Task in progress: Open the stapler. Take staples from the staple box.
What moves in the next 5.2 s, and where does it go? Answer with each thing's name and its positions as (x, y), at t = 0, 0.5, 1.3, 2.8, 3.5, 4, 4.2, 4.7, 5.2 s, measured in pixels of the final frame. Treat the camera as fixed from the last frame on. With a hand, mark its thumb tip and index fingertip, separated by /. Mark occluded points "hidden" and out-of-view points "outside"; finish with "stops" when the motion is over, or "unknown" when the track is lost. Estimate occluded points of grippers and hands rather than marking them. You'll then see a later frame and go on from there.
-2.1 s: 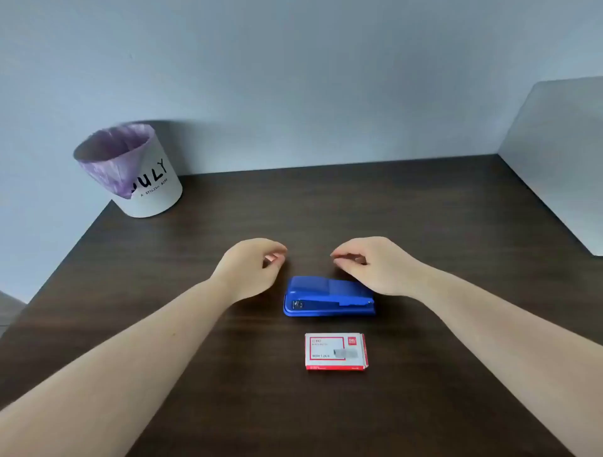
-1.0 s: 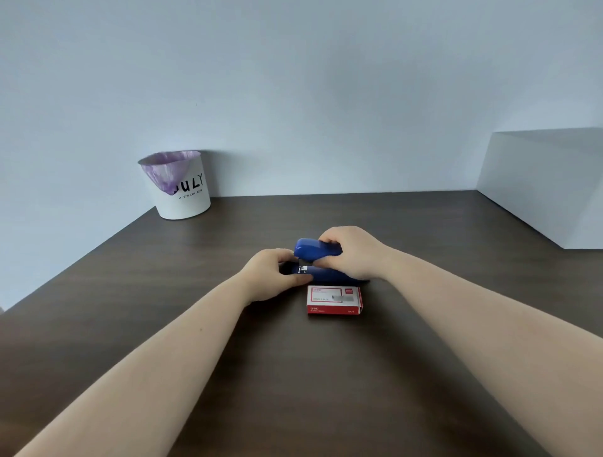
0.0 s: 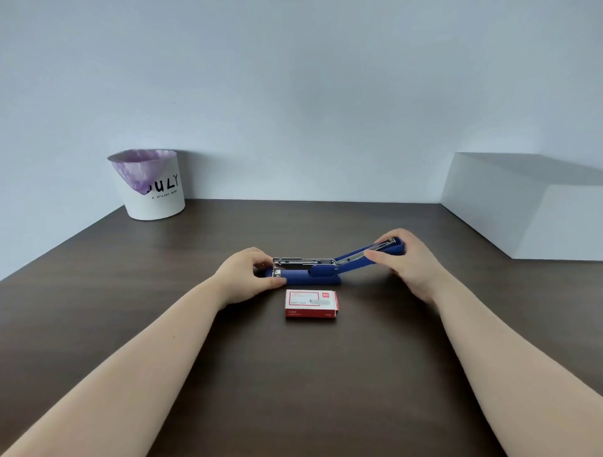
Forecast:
red and white staple box: (311, 303) (311, 303) (308, 291) (306, 279) (303, 284) (301, 291) (299, 289) (306, 296) (304, 295)
silver strip of staples: hidden hidden hidden (330, 288) (329, 286) (341, 269) (338, 267) (330, 272) (329, 267)
left hand: (285, 280)/(278, 271) (278, 273)/(272, 252) (298, 305)/(299, 283) (294, 284)/(297, 264) (288, 295)/(294, 272) (290, 303)/(293, 282) (288, 303)/(290, 281) (298, 309)/(296, 291) (297, 309)/(297, 288)
right hand: (367, 256)/(377, 250) (349, 264)/(349, 250) (330, 304)/(329, 284) (333, 292)/(324, 283) (331, 290)/(333, 287) (343, 274)/(345, 272) (341, 273)/(342, 270) (332, 275)/(331, 274) (332, 272)/(329, 269)

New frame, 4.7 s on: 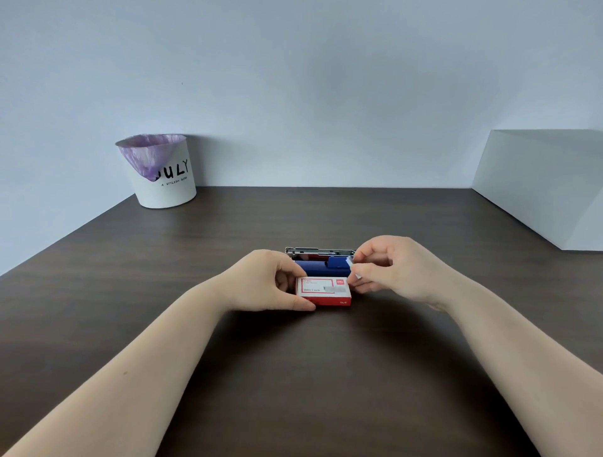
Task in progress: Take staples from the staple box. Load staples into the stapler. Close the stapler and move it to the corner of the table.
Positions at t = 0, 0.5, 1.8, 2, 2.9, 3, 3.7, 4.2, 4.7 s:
blue stapler: (324, 262) (324, 262) (296, 260) (297, 261) (297, 262) (297, 263) (308, 261) (319, 259) (311, 256)
silver strip of staples: (351, 265) (351, 259) (322, 247) (322, 250) (313, 250) (309, 250) hidden hidden hidden
left hand: (315, 305)/(313, 285) (314, 306)/(314, 281) (286, 271)/(294, 253) stops
right hand: (354, 268)/(352, 267) (354, 264)/(350, 261) (325, 243)/(321, 245) (325, 244)/(322, 245) (329, 245)/(327, 256) (325, 245)/(321, 256) (345, 257)/(342, 235) (371, 259)/(376, 237) (312, 246)/(305, 214)

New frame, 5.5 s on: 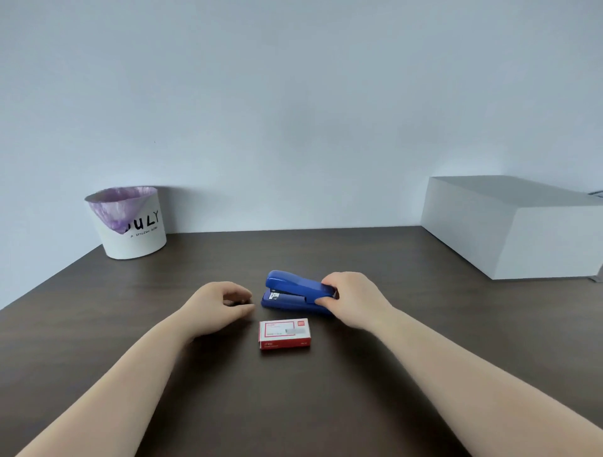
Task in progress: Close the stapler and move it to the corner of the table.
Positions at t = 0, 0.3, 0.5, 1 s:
blue stapler: (301, 293) (368, 271) (396, 265) (424, 234)
left hand: (253, 309)/(254, 299) (301, 263)/(298, 268) (348, 249)/(344, 256) (387, 249)/(384, 254)
right hand: (318, 296)/(322, 290) (387, 279)/(389, 277) (415, 271)/(414, 269) (434, 240)/(439, 241)

